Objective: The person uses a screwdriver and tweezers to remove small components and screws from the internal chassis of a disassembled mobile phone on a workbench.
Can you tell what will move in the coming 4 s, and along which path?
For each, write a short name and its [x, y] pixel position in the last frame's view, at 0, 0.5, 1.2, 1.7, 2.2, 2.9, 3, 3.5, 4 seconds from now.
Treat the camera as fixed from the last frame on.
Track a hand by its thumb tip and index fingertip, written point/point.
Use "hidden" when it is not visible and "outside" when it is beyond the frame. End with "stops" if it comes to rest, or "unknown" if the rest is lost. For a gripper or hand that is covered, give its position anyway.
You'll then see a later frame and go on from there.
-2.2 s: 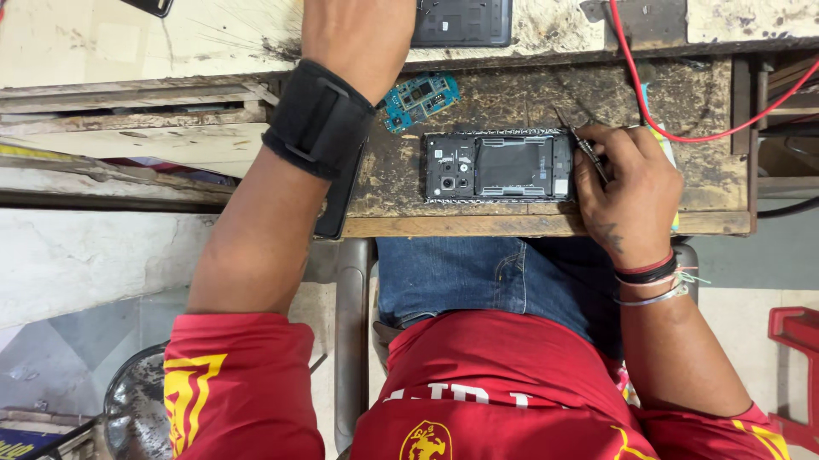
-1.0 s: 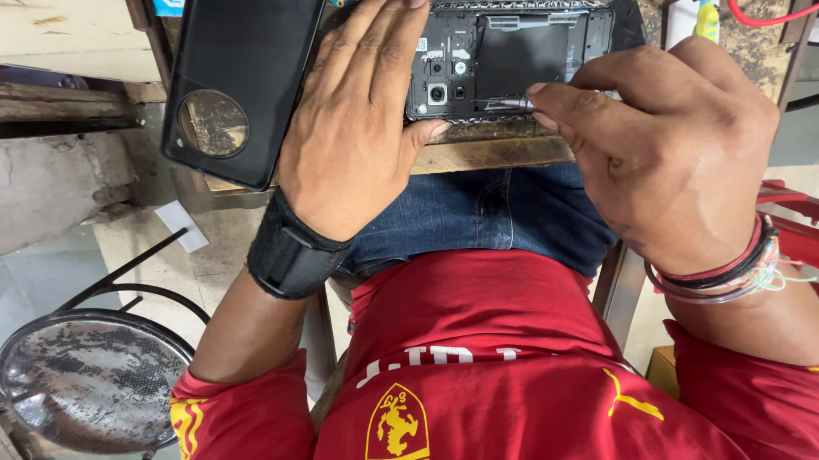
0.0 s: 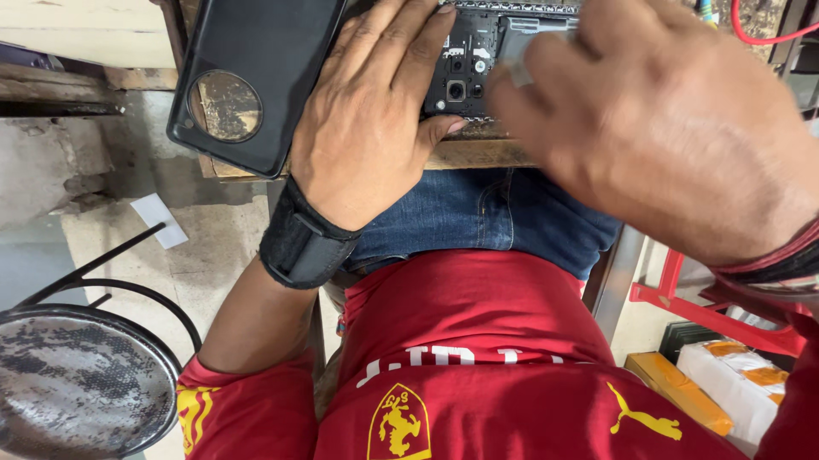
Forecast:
small metal precision screwdriver: [529, 95] [517, 92] [563, 79] [600, 69] [542, 68] [545, 55] [545, 53] [547, 43] [511, 61]
opened black phone chassis: [512, 61] [520, 61] [515, 64] [523, 59] [518, 62] [494, 61] [471, 60] [502, 62] [514, 60]
left hand: [459, 123]/[445, 6] [457, 125]/[442, 17] [456, 126]/[443, 23] [464, 131]/[456, 44] [458, 123]/[451, 45] [457, 120]/[448, 39] stops
right hand: [572, 125]/[551, 91] [569, 125]/[534, 87] [575, 119]/[553, 89] [575, 105]/[548, 80] [593, 91]/[583, 64] [574, 87]/[563, 58] [562, 79]/[555, 55] [573, 78]/[547, 53] [553, 87]/[561, 46]

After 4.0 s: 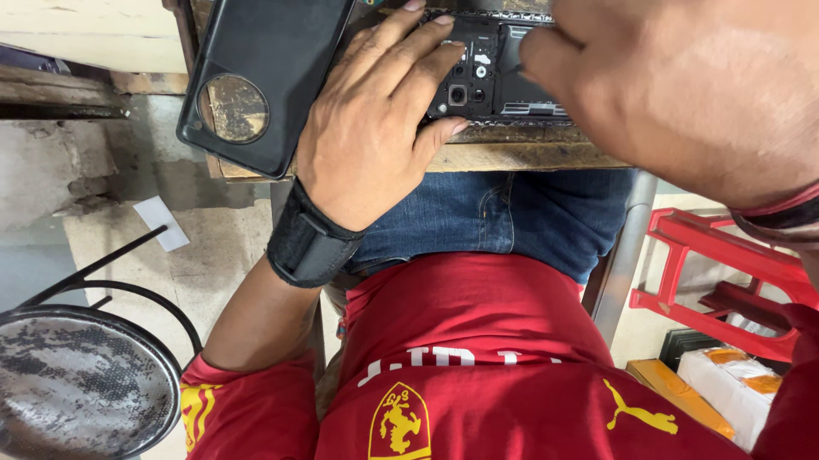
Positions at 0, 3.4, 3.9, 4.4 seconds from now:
small metal precision screwdriver: [514, 70] outside [541, 10] [528, 20]
right hand: [554, 95]/[562, 57] [577, 6]/outside unknown

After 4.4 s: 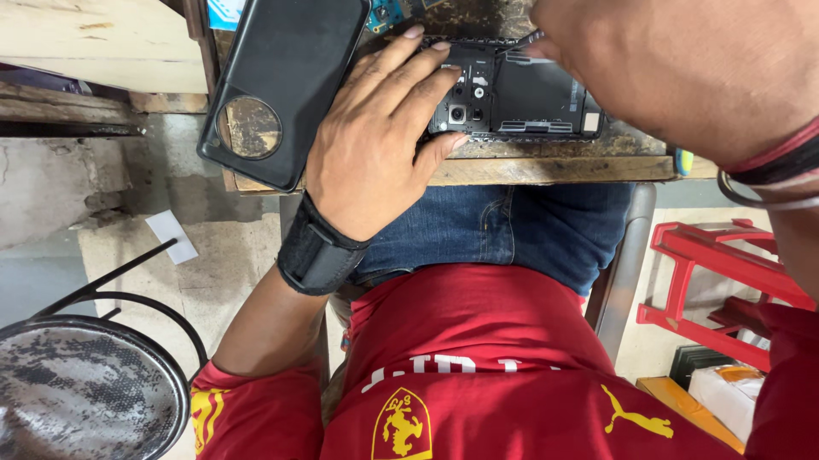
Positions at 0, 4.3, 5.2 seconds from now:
small metal precision screwdriver: [527, 40] hidden [475, 52]
left hand: [459, 140]/[450, 71] [453, 144]/[447, 91] [466, 156]/[431, 48]

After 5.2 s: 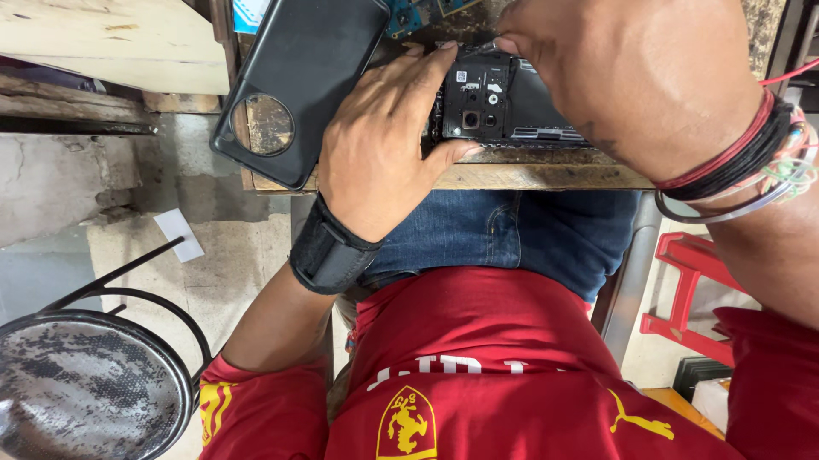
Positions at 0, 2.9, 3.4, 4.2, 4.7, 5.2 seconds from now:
small metal precision screwdriver: [488, 47] hidden hidden [499, 82] [479, 91] [477, 93]
opened black phone chassis: [520, 98] [516, 104] [518, 104] [511, 103] [497, 113] [489, 108]
left hand: [476, 151]/[444, 43] [468, 148]/[441, 49] [472, 147]/[443, 45] [468, 152]/[441, 43] [466, 149]/[442, 65] [468, 149]/[448, 74]

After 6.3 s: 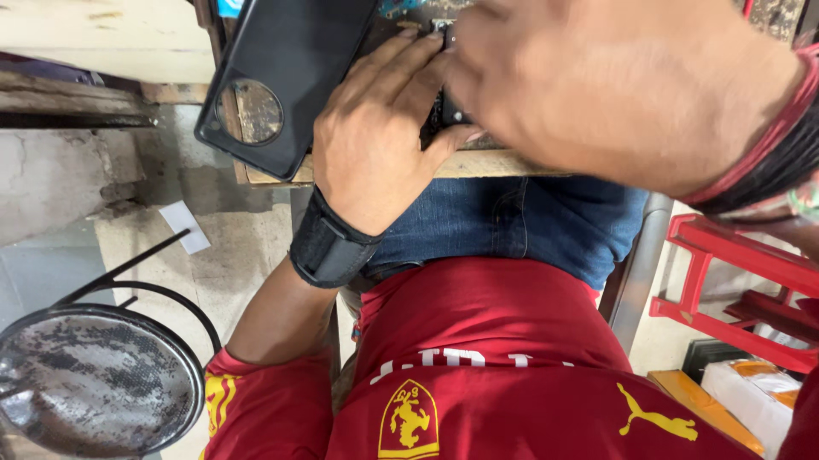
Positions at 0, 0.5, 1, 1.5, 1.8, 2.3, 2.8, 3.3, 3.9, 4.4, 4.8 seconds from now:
small metal precision screwdriver: hidden hidden hidden [490, 68] [502, 60] [512, 56] hidden hidden hidden hidden [504, 53]
opened black phone chassis: [453, 107] [434, 119] [477, 74] [517, 89] [518, 86] [480, 108] [476, 106] [467, 114] [504, 96] [507, 94] [496, 113]
right hand: [496, 100]/[506, 52] [502, 107]/[498, 88] [508, 104]/[497, 68] [558, 86]/[515, 53] [536, 67]/[538, 52] [518, 94]/[510, 75] [521, 86]/[511, 66] [533, 80]/[522, 56] [536, 57]/[514, 32] [535, 54]/[511, 38] [540, 79]/[507, 70]

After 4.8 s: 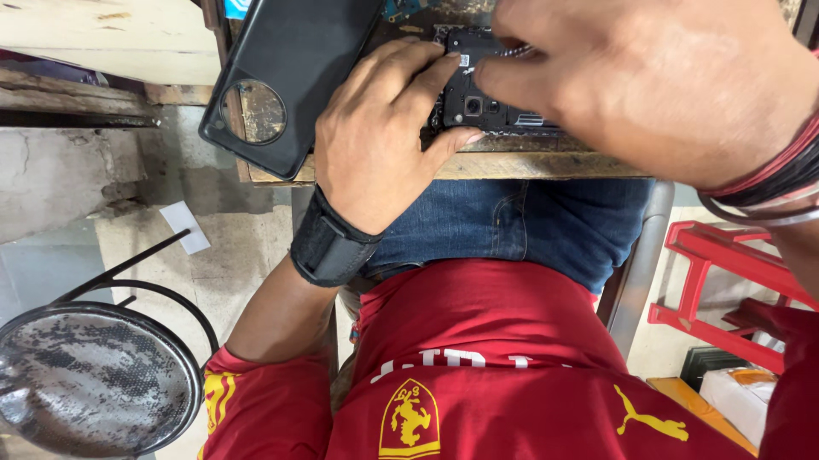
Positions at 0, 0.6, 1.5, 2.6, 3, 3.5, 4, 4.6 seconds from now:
small metal precision screwdriver: [516, 52] [533, 84] hidden hidden [525, 81] [538, 77] [526, 94] [575, 116]
opened black phone chassis: [504, 112] [526, 80] [479, 82] [505, 94] [490, 83] [505, 70] [524, 84] [530, 82]
right hand: [551, 79]/[518, 69] [556, 97]/[569, 80] [564, 101]/[559, 87] [569, 86]/[558, 74] [573, 102]/[546, 81] [576, 103]/[552, 80] [592, 110]/[537, 73] [571, 147]/[545, 121]

